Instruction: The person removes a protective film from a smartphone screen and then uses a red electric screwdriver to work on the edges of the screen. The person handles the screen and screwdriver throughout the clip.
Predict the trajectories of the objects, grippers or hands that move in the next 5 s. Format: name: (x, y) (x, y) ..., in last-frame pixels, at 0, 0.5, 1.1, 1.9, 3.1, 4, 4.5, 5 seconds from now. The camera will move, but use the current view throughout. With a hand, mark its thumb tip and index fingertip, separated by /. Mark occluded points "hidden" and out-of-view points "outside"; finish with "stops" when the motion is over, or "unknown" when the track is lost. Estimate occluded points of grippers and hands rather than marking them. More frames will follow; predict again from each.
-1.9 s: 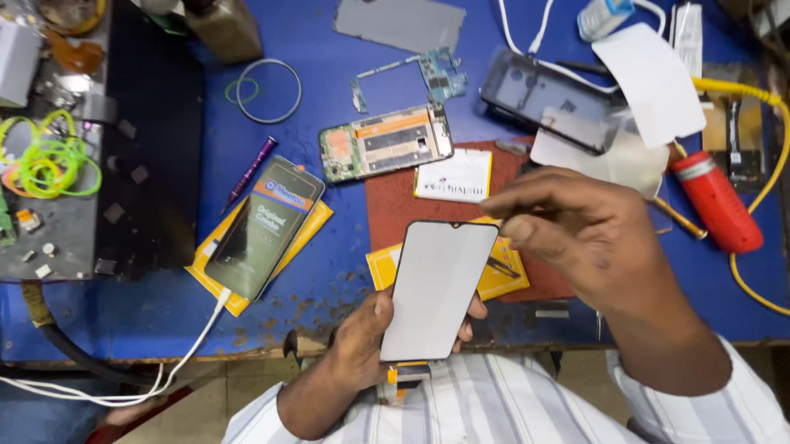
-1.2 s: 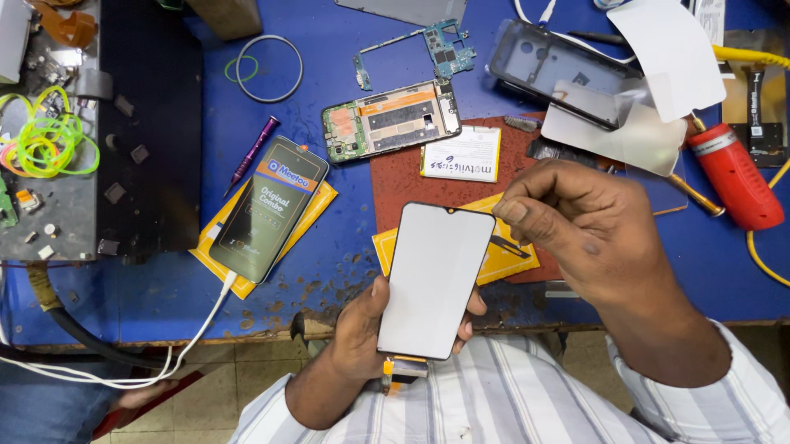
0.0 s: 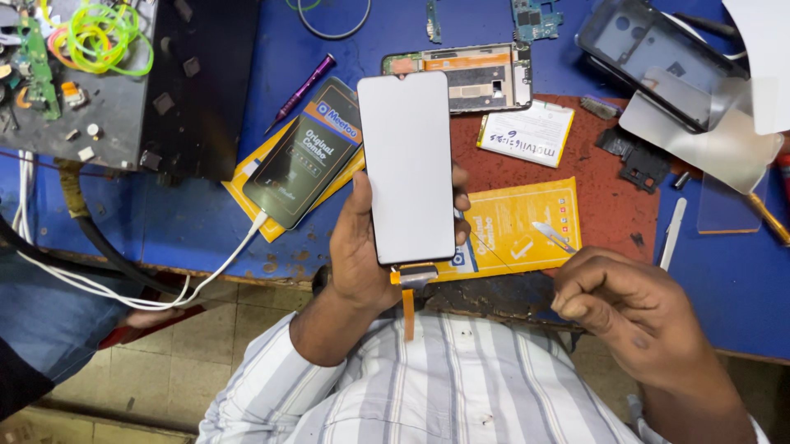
smartphone screen with orange flex cable: (407, 169) (393, 166) (400, 177) (424, 218) (423, 213) (449, 273) (448, 284) (428, 288)
white protective film: (407, 169) (393, 166) (400, 177) (424, 218) (423, 213) (451, 271) (455, 280) (440, 279)
left hand: (351, 170)/(440, 162) (337, 174)/(422, 156) (342, 186)/(431, 170) (372, 216)/(464, 221) (371, 204)/(452, 216) (410, 306)/(457, 244) (418, 318)/(462, 247) (401, 299)/(452, 254)
right hand: (569, 309)/(562, 306) (580, 357)/(581, 355) (605, 368)/(599, 370) (466, 304)/(475, 291) (460, 303)/(460, 287) (493, 258)/(519, 254) (474, 253)/(498, 254) (460, 267)/(485, 266)

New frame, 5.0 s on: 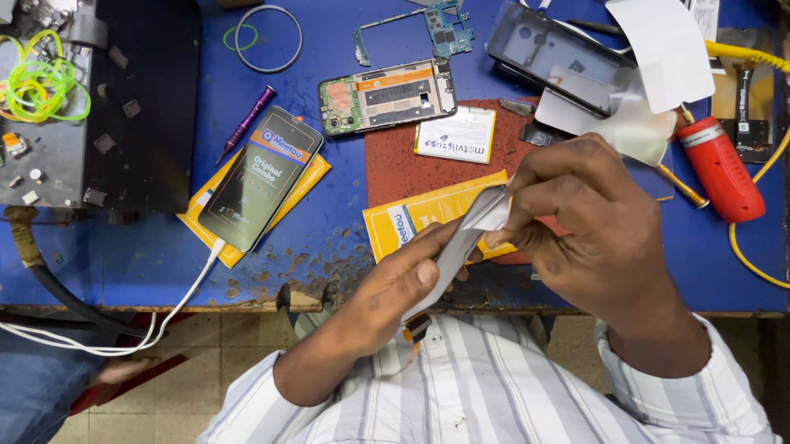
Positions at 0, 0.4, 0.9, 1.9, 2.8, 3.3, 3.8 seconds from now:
smartphone screen with orange flex cable: (452, 257) (433, 236) (426, 213) (386, 207) (321, 185) (324, 193) (324, 199)
white protective film: (467, 241) (460, 249) (456, 253) (428, 201) (359, 164) (327, 180) (331, 184)
left hand: (429, 265)/(470, 223) (389, 232)/(448, 242) (381, 215)/(436, 211) (401, 275)/(401, 191) (379, 240)/(303, 162) (369, 255)/(311, 164) (358, 264)/(322, 168)
right hand: (487, 223)/(518, 211) (499, 241)/(523, 234) (528, 245)/(542, 249) (477, 199)/(493, 179) (393, 266)/(400, 245) (392, 265)/(398, 234) (383, 259)/(402, 230)

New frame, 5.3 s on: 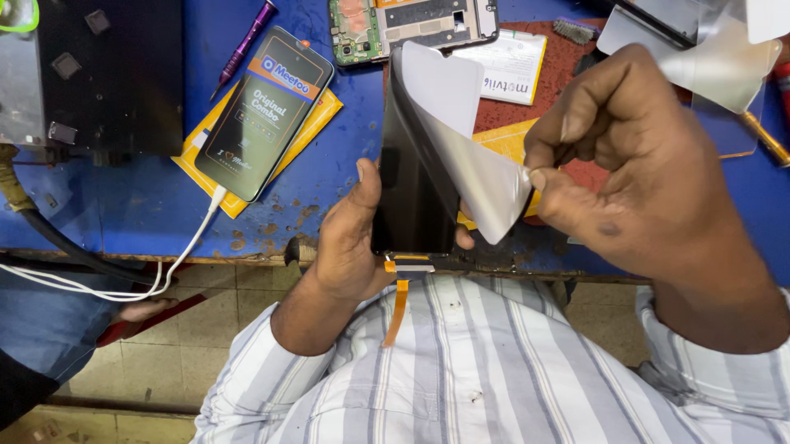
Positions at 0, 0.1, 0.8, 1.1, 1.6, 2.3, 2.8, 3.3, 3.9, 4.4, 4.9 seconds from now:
smartphone screen with orange flex cable: (415, 166) (416, 167) (449, 219) (452, 226) (452, 228) (450, 223) (441, 213) (444, 221) (508, 221) (534, 210) (509, 247)
white protective film: (467, 148) (472, 149) (581, 88) (591, 78) (602, 76) (605, 73) outside outside outside stops
left hand: (355, 163)/(443, 170) (357, 162)/(451, 173) (389, 207)/(480, 213) (393, 220)/(475, 242) (393, 223)/(478, 231) (389, 216)/(479, 228) (375, 201)/(474, 231) (366, 195)/(481, 217) (343, 167)/(471, 207) (421, 233)/(466, 176) (441, 209)/(512, 209)
right hand: (535, 182)/(577, 131) (548, 171)/(594, 119) (649, 44)/outside (665, 22)/outside (683, 11)/outside (701, 10)/outside (717, 29)/outside (679, 88)/outside (566, 254)/(539, 144) (577, 247)/(592, 121) (564, 271)/(528, 165)

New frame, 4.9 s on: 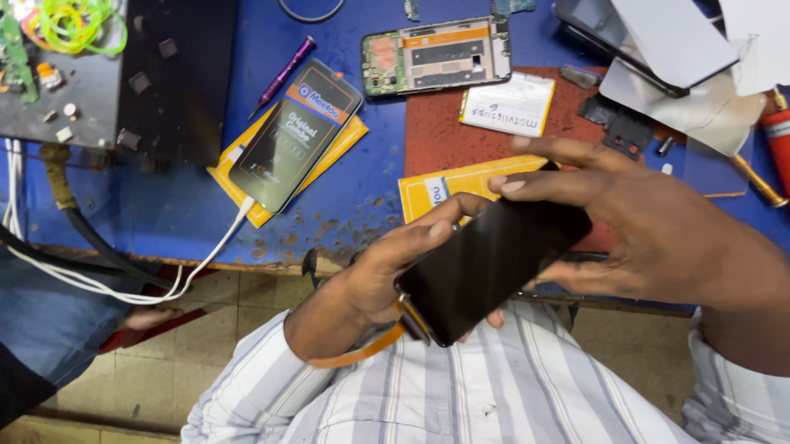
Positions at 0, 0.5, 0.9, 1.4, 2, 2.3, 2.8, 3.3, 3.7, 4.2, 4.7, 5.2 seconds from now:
smartphone screen with orange flex cable: (494, 257) (405, 181) (405, 196) (411, 193) (407, 185) (407, 185) (400, 182) (390, 175) (395, 180) (392, 194) (392, 200) (385, 195)
left hand: (436, 218)/(498, 225) (393, 236)/(413, 121) (408, 257)/(407, 129) (417, 254)/(414, 132) (417, 246)/(424, 136) (416, 246)/(426, 136) (401, 239)/(417, 132) (388, 229)/(404, 122) (406, 242)/(408, 128) (411, 258)/(409, 144) (413, 263)/(411, 148) (401, 260)/(403, 142)
right hand: (542, 282)/(511, 187) (581, 220)/(589, 206) (546, 224)/(566, 182) (539, 207)/(559, 157) (519, 210)/(536, 164) (517, 211)/(529, 177) (521, 210)/(535, 174) (518, 210)/(534, 172) (518, 211)/(541, 174) (510, 219)/(544, 179) (502, 232)/(538, 187) (511, 224)/(549, 188)

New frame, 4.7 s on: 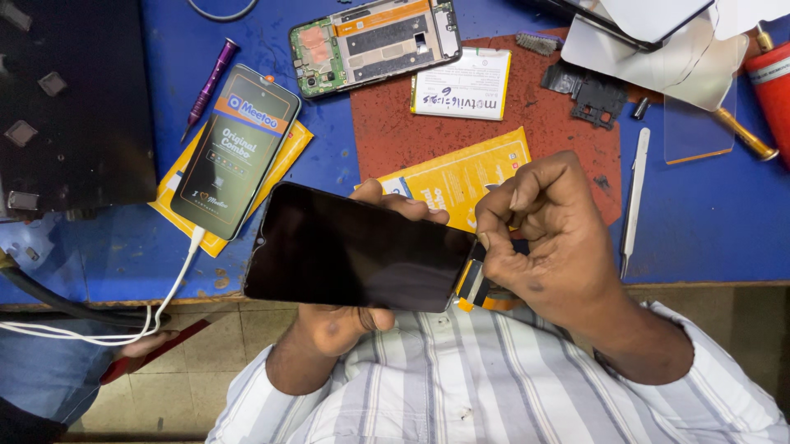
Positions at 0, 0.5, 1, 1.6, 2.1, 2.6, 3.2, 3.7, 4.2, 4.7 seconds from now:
smartphone screen with orange flex cable: (359, 249) (350, 245) (330, 216) (332, 210) (375, 232) (466, 250) (671, 232) (416, 216) (451, 240) (555, 257)
left hand: (391, 322)/(374, 182) (376, 321)/(364, 177) (340, 287)/(325, 145) (353, 282)/(316, 136) (419, 317)/(362, 157) (389, 388)/(374, 160) outside/(471, 127) (218, 205)/(359, 9) (184, 75)/outside (429, 58)/outside
right hand: (489, 250)/(521, 203) (497, 240)/(533, 202) (613, 171)/(638, 169) (622, 177)/(638, 178) (562, 298)/(616, 183) (548, 304)/(581, 156) (595, 270)/(713, 110) (646, 245)/(663, 144) (653, 168)/(645, 167) outside/(785, 12)

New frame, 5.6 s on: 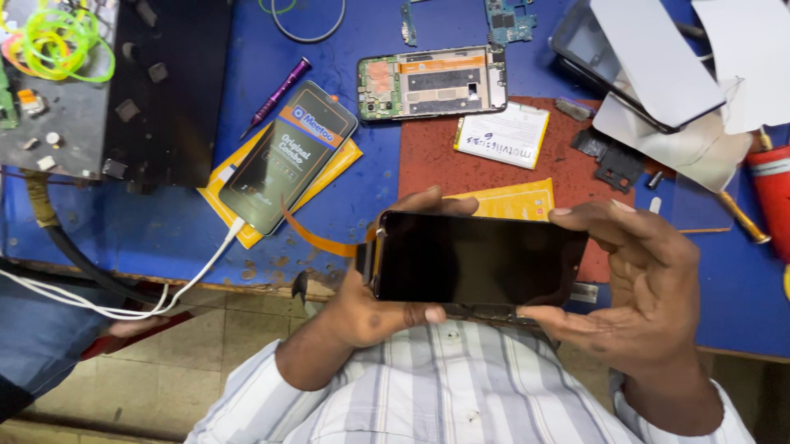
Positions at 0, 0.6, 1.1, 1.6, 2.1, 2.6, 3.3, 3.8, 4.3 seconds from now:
smartphone screen with orange flex cable: (479, 259) (467, 259) (437, 277) (442, 293) (441, 290) (447, 290) (447, 292) (445, 292) (440, 288)
left hand: (441, 318)/(432, 200) (428, 319)/(416, 196) (380, 301)/(446, 213) (389, 324)/(449, 234) (398, 329)/(459, 241) (411, 334)/(465, 243) (412, 336)/(462, 242) (401, 333)/(455, 239) (397, 323)/(466, 243)
right hand: (522, 313)/(616, 211) (502, 317)/(594, 220) (547, 255)/(563, 223) (495, 267)/(509, 222) (492, 265)/(520, 222) (485, 264)/(520, 232) (484, 265)/(530, 243) (496, 262)/(541, 237) (525, 262)/(566, 232)

